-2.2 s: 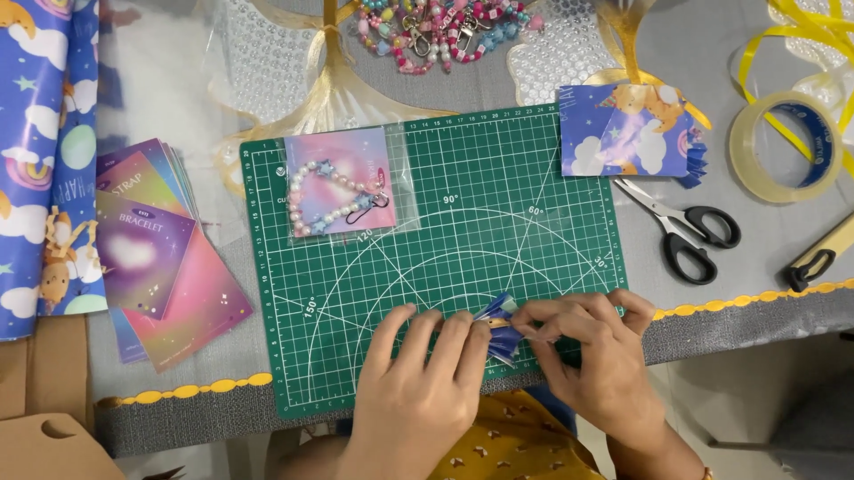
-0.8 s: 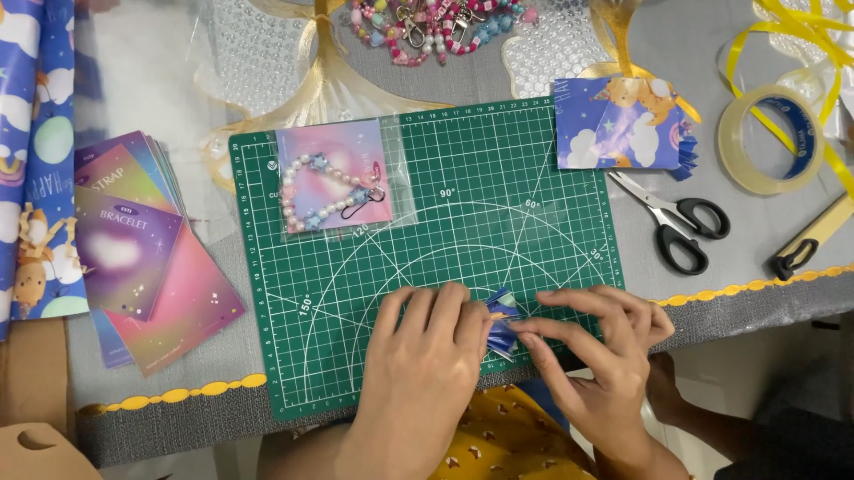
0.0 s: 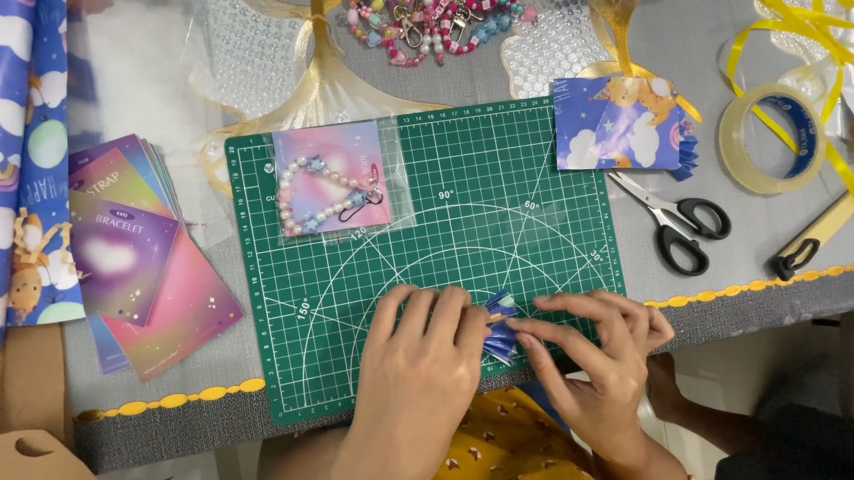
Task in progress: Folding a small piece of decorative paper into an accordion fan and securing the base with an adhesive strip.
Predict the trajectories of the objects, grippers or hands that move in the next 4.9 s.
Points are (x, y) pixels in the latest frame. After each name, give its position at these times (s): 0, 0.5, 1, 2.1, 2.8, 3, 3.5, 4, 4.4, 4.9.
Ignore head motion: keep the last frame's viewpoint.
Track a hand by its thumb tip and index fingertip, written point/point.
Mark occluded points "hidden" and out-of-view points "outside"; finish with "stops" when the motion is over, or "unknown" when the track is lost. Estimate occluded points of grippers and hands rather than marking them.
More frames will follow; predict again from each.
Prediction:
left hand: (477, 314)/(475, 316) (491, 331)/(482, 320) (491, 340)/(490, 322) (492, 326)/(485, 322) (468, 321)/(475, 326) (485, 319)/(478, 322) (488, 321)/(476, 325) (493, 338)/(476, 332) (490, 333)/(476, 334) (484, 329)/(476, 338)
right hand: (525, 329)/(518, 320) (538, 355)/(577, 298) (529, 333)/(564, 286) (517, 340)/(537, 306) (515, 331)/(531, 314) (532, 328)/(554, 306) (528, 335)/(554, 307) (524, 335)/(550, 322) (524, 331)/(550, 316) (522, 329)/(543, 317)

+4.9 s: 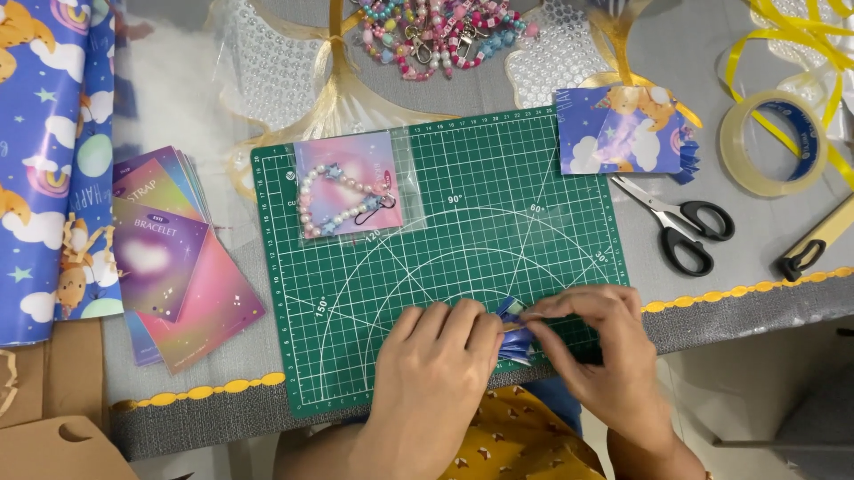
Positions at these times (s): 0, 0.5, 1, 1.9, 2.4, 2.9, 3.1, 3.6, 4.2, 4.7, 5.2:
pleated blue and white paper fan: (511, 331) (510, 329) (510, 330) (506, 325) (509, 329) (511, 330) (511, 330) (510, 330) (510, 334) (506, 351) (495, 309)
small strip of clear tape: hidden hidden hidden hidden hidden hidden hidden (531, 338) (537, 351) (571, 320) (540, 233)
left hand: (495, 325)/(487, 334) (503, 332)/(486, 330) (502, 333)/(487, 329) (498, 327)/(483, 331) (501, 328)/(485, 332) (496, 330)/(484, 331) (498, 327)/(484, 333) (501, 328)/(486, 331) (504, 332)/(487, 332) (501, 364)/(485, 341) (483, 335)/(468, 319)
right hand: (531, 326)/(552, 314) (538, 336)/(534, 334) (522, 328)/(529, 322) (510, 313)/(530, 315) (518, 313)/(551, 279) (521, 313)/(524, 321) (531, 314)/(542, 320) (542, 328)/(547, 334) (556, 334)/(554, 339) (530, 375)/(575, 321) (516, 308)/(551, 244)

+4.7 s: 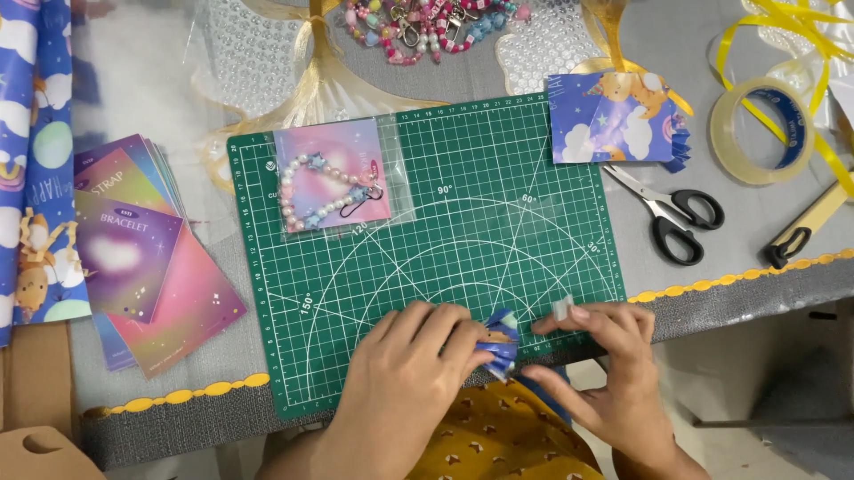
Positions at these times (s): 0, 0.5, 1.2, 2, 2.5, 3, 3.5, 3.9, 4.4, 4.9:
pleated blue and white paper fan: (496, 343) (485, 301) (487, 317) (486, 316) (488, 313) (502, 319) (489, 333) (487, 322) (486, 326) (495, 344)
small strip of clear tape: (562, 309) (531, 221) (538, 239) (627, 283) (564, 302) (562, 264) (579, 282) (597, 290) (571, 329) (627, 355)
left hand: (491, 356)/(475, 333) (474, 327)/(458, 312) (473, 340)/(467, 299) (459, 325)/(466, 285) (463, 325)/(470, 275) (477, 332)/(489, 291) (485, 332)/(485, 308) (485, 320)/(481, 306) (484, 335)/(490, 322) (502, 364)/(484, 349)
right hand: (521, 366)/(566, 310) (507, 299)/(543, 232) (497, 342)/(542, 246) (504, 339)/(610, 278) (491, 345)/(576, 291) (499, 340)/(573, 264) (514, 333)/(590, 275) (521, 352)/(608, 290) (523, 338)/(587, 319) (537, 345)/(623, 341)

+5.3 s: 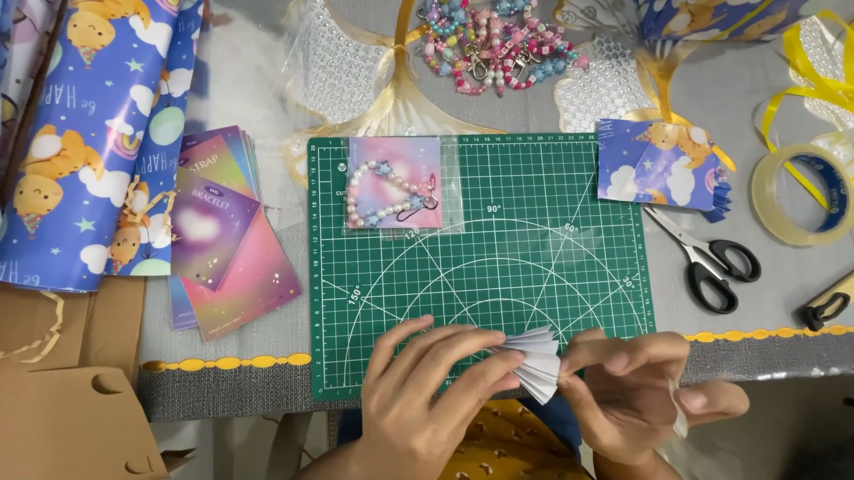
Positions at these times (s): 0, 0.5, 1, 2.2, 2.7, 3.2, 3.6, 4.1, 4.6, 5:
pleated blue and white paper fan: (531, 361) (546, 366) (532, 359) (512, 349) (509, 353) (499, 349) (506, 350) (516, 348) stops
small strip of clear tape: (678, 413) (712, 399) (658, 377) (544, 358) (522, 368) (493, 378) (508, 392) (532, 384) (559, 372) (553, 361)
left hand: (521, 365)/(517, 353) (504, 373)/(500, 356) (498, 356)/(487, 342) (488, 368)/(470, 324) (484, 366)/(468, 321) (483, 362)/(471, 322) (493, 356)/(489, 356) (510, 351)/(505, 357) (505, 347)/(502, 347) (499, 351)/(496, 349)
right hand: (565, 374)/(672, 397) (578, 375)/(693, 380) (564, 363)/(657, 364) (543, 372)/(566, 350) (539, 379)/(544, 353) (521, 387)/(510, 358) (526, 398)/(522, 377) (541, 386)/(541, 373) (549, 375)/(572, 367) (558, 367)/(572, 353)

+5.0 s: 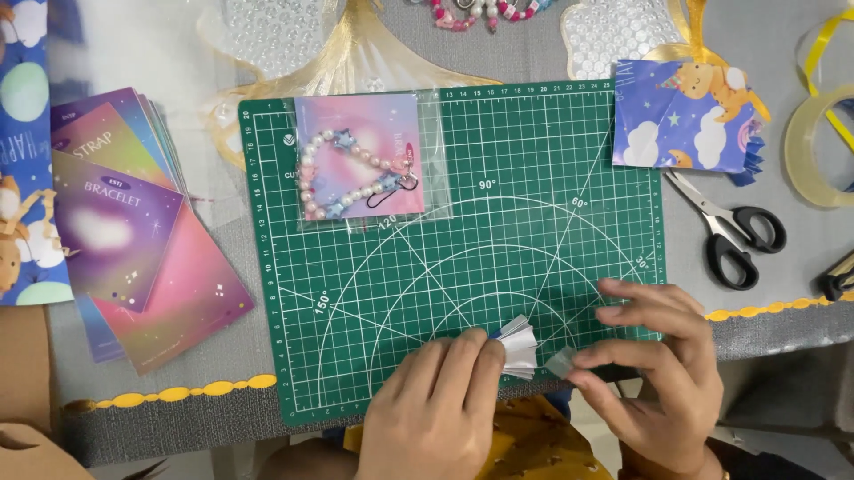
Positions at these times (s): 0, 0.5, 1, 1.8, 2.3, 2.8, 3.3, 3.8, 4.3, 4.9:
small strip of clear tape: (560, 363) (521, 361) (526, 361) (511, 361) (512, 361) (514, 363) (509, 358) (513, 354) (523, 357) (520, 354)
right hand: (566, 369)/(582, 353) (530, 355)/(535, 359) (541, 356)/(548, 351) (523, 349)/(536, 354) (522, 348)/(539, 353) (530, 360)/(541, 364) (516, 343)/(537, 346) (516, 351)/(543, 331) (537, 347)/(552, 344) (529, 351)/(542, 338)

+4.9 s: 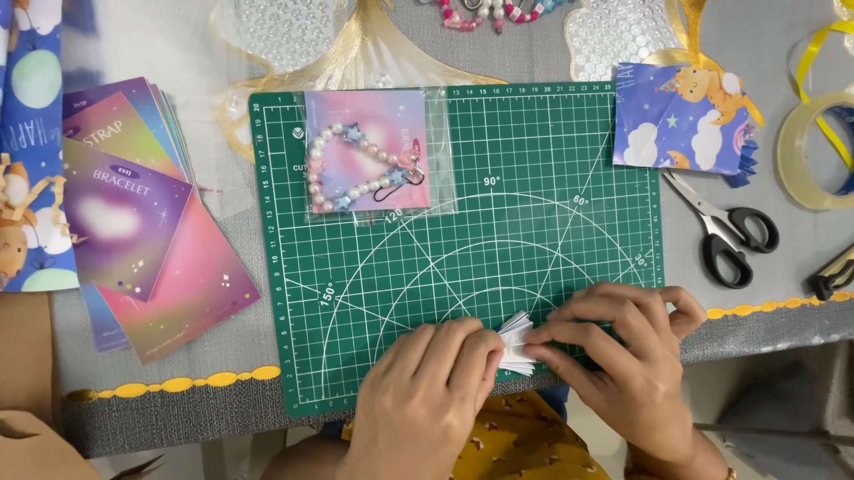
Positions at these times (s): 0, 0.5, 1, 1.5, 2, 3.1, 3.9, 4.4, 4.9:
pleated blue and white paper fan: (512, 344) (506, 341) (510, 336) (509, 337) (510, 341) (509, 344) (512, 339) (509, 340) (528, 321)
left hand: (495, 340)/(485, 353) (512, 352)/(522, 349) (516, 346)/(509, 347) (513, 355)/(519, 349) (496, 364)/(493, 364) (493, 365)/(482, 376) (519, 357)/(508, 333) (511, 365)/(506, 348) (510, 340)/(486, 293)
right hand: (528, 343)/(540, 330) (536, 332)/(539, 325) (533, 328)/(541, 324) (536, 330)/(539, 323) (530, 331)/(537, 323) (530, 332)/(540, 323) (523, 332)/(540, 325) (530, 338)/(545, 325) (540, 339)/(562, 273)

